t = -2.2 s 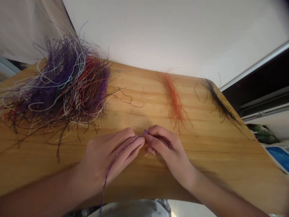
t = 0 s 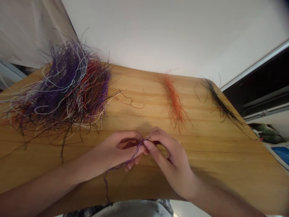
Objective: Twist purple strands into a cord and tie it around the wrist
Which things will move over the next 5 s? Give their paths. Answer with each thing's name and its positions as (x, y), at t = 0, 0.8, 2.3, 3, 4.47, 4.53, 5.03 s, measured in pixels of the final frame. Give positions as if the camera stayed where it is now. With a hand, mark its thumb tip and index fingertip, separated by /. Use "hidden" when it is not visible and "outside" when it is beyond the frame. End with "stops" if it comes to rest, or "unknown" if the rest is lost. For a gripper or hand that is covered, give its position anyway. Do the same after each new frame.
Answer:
twisted purple cord: (121, 165) (128, 170) (132, 168) (113, 164) (129, 171) (130, 170) (140, 164)
left hand: (149, 149)/(142, 155) (135, 140)/(133, 145) (135, 140)/(135, 140) (137, 142)/(134, 147) unknown
right hand: (147, 142)/(146, 152) (142, 142)/(142, 144) (144, 141)/(145, 146) (142, 140)/(141, 142) (145, 138)/(144, 138) (145, 138)/(144, 139) (149, 139)/(149, 138)

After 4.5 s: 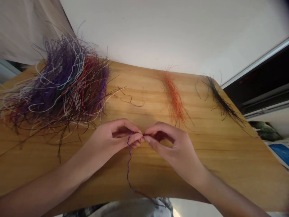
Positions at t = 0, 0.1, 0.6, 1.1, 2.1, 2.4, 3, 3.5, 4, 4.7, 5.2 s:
twisted purple cord: (129, 171) (130, 169) (140, 163) (139, 166) (123, 167) (126, 172) (143, 169) (141, 171) (141, 173) (144, 171) (151, 167)
right hand: (145, 137)/(144, 137) (146, 137)/(145, 137) (149, 137)/(149, 137) (151, 142)/(148, 145) (153, 139)/(151, 132) (149, 143)/(146, 141) (152, 138)/(146, 137) (150, 133)/(145, 147) (148, 141)/(145, 141) (147, 140)/(145, 138) (149, 139)/(147, 139)

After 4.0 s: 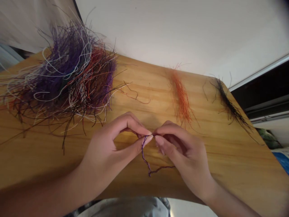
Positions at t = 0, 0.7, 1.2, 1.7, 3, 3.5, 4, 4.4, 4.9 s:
twisted purple cord: (149, 172) (153, 171) (160, 167) (152, 172) (147, 176) (153, 158) (142, 157) (143, 161) (142, 161)
right hand: (157, 139)/(154, 140) (155, 139)/(154, 136) (158, 138)/(156, 138) (161, 142)/(155, 143) (157, 144)/(157, 145) (154, 142)/(151, 146) (153, 144)/(151, 148) (153, 145)/(152, 148) (156, 142)/(152, 144)

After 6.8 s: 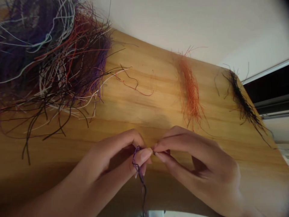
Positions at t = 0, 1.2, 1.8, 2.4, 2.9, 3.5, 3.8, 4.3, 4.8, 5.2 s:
twisted purple cord: (143, 183) (134, 187) (134, 196) (140, 205) (112, 186) (125, 184) (128, 184) (126, 188) (134, 190) (131, 184)
left hand: (151, 152)/(140, 172) (152, 157)/(144, 178) (148, 154)/(149, 161) (149, 159)/(149, 172) (156, 149)/(146, 168) (155, 148)/(144, 165) (156, 152)/(149, 170) (159, 158)/(152, 178) (154, 160)/(148, 176) (150, 153)/(140, 164)
right hand: (157, 156)/(152, 153) (163, 159)/(153, 167) (155, 152)/(151, 147) (158, 161)/(157, 153) (169, 161)/(162, 163) (155, 160)/(157, 159) (158, 164)/(159, 159) (160, 165)/(160, 159) (154, 167)/(158, 167) (155, 154)/(154, 161)

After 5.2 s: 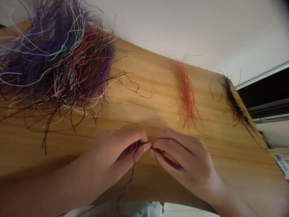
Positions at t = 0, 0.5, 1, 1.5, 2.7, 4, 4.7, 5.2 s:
twisted purple cord: (132, 175) (107, 165) (113, 168) (121, 172) (143, 195) (130, 195) (128, 192) (121, 168)
left hand: (149, 148)/(140, 158) (155, 143)/(148, 175) (158, 143)/(146, 173) (155, 145)/(145, 172) (147, 158)/(149, 152) (152, 158)/(149, 167) (150, 154)/(145, 167) (153, 144)/(143, 169)
right hand: (154, 150)/(152, 156) (160, 147)/(158, 161) (155, 159)/(156, 155) (156, 156)/(154, 157) (158, 154)/(155, 147) (164, 162)/(163, 173) (153, 164)/(158, 172) (159, 149)/(155, 156)

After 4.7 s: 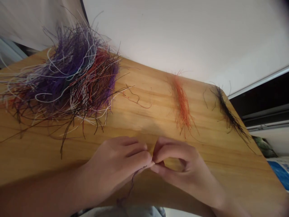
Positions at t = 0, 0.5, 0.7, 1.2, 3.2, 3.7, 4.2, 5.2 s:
twisted purple cord: (130, 190) (124, 170) (119, 163) (155, 110) outside outside outside outside
left hand: (149, 157)/(144, 170) (151, 149)/(143, 172) (152, 144)/(145, 173) (149, 130)/(146, 140) unknown
right hand: (151, 167)/(155, 174) (157, 154)/(153, 161) (157, 153)/(150, 156) (154, 153)/(152, 160) unknown

